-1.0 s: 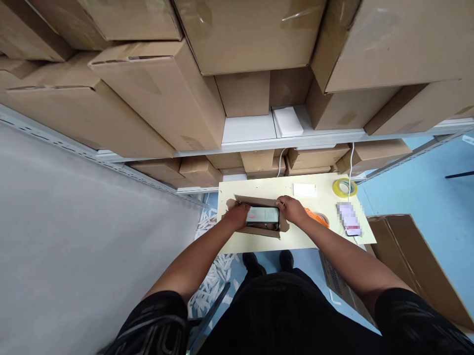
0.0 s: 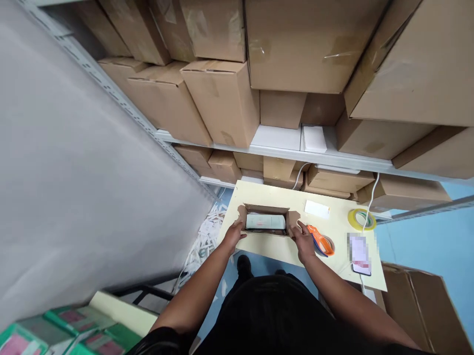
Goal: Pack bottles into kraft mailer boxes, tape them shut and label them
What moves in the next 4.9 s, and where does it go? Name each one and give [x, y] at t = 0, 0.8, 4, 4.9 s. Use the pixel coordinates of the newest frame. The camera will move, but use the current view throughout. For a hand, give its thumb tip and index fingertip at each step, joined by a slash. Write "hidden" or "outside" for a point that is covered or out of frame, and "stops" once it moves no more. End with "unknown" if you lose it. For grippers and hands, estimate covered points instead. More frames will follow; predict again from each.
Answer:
kraft mailer box: [267, 221] [197, 291] [269, 222] [268, 221]
pale green packaged bottle: [265, 222] [189, 302] [268, 221] [267, 221]
left hand: [244, 221]/[245, 218] outside [251, 216]/[253, 211] [257, 227]/[254, 212]
right hand: [292, 227]/[290, 226] [225, 284]/[225, 271] [295, 231]/[294, 230] [283, 239]/[284, 224]

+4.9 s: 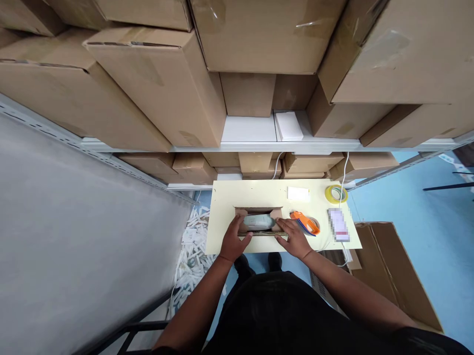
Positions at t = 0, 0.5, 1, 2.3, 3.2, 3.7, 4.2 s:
orange and blue tape dispenser: [305, 223] [305, 223] [305, 223] [255, 226] [262, 226] [264, 225] [285, 219]
left hand: [249, 232]/[242, 217] [243, 221]/[241, 205] [243, 220]/[247, 218] [239, 223]/[242, 221] [221, 222]/[218, 220] [233, 230]/[234, 215] [253, 236]/[245, 213]
right hand: [277, 235]/[275, 220] [276, 224]/[277, 217] [281, 225]/[281, 218] [257, 222]/[266, 228] [262, 226]/[275, 228] [262, 225]/[271, 222] [284, 218]/[296, 221]

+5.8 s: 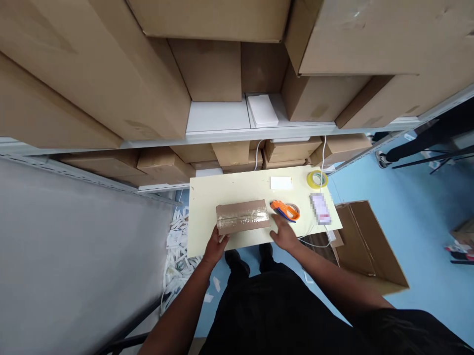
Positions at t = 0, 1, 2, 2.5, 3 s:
kraft mailer box: [243, 217] [242, 209] [244, 207] [239, 208] [238, 212]
orange and blue tape dispenser: [285, 210] [286, 211] [290, 237] [272, 239] hidden
right hand: [273, 229]/[271, 213] [282, 215]/[287, 215] [296, 227]/[289, 240] [276, 227]/[268, 237] unknown

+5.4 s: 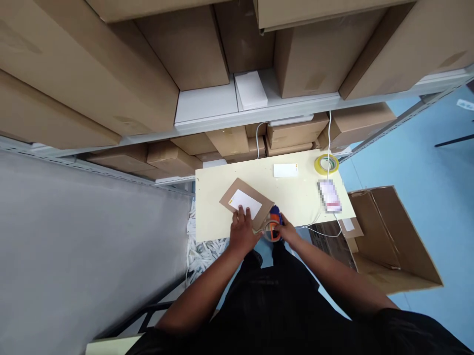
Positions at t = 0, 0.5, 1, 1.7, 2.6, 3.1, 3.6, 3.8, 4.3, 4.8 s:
kraft mailer box: [247, 203] [242, 199] [248, 206] [239, 200] stops
orange and blue tape dispenser: hidden [277, 206] [271, 197] hidden [261, 195] [264, 231] [251, 247] [273, 243] [260, 157] [206, 104]
left hand: [261, 229]/[247, 206] [248, 214]/[242, 197] [254, 234]/[252, 208] [258, 224]/[246, 201] [249, 223]/[244, 199] [251, 215]/[241, 194] stops

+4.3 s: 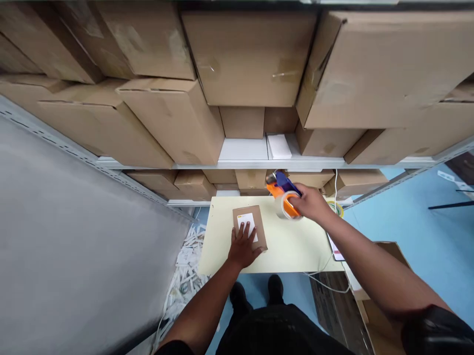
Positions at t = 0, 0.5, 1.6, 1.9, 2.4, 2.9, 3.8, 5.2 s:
kraft mailer box: [250, 229] [251, 229] [256, 239] [261, 232] stops
orange and blue tape dispenser: [286, 196] [247, 151] stops
white shipping label: [295, 210] [295, 210] [295, 210] [295, 210] [295, 210] [295, 210] [300, 207] [275, 208]
left hand: [262, 249]/[256, 228] [262, 250]/[256, 228] [236, 225]/[237, 235] [240, 226]/[241, 229] [245, 246]/[244, 239] [257, 223]/[259, 223] [302, 213]/[302, 210] [272, 202]/[271, 205]
right hand: [291, 199]/[288, 194] [250, 150]/[252, 146] [275, 219]/[276, 230] [284, 222]/[281, 226] [285, 241]/[284, 239] [297, 251]/[292, 254] [309, 234]/[305, 236] [288, 209]/[286, 201]

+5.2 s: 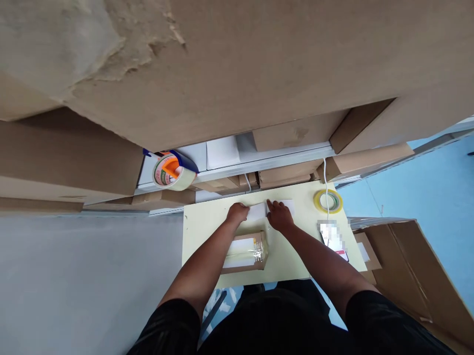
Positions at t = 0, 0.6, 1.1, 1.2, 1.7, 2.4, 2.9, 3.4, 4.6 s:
white shipping label: [256, 211] [235, 229] [161, 342] outside outside outside outside outside [190, 298]
left hand: [250, 208]/[248, 211] [223, 247]/[226, 246] outside outside outside outside outside outside [124, 302]/[131, 294]
right hand: [270, 212]/[268, 200] [239, 239]/[239, 235] [155, 353]/[176, 331] outside/[165, 349] outside outside outside outside [201, 317]/[209, 298]

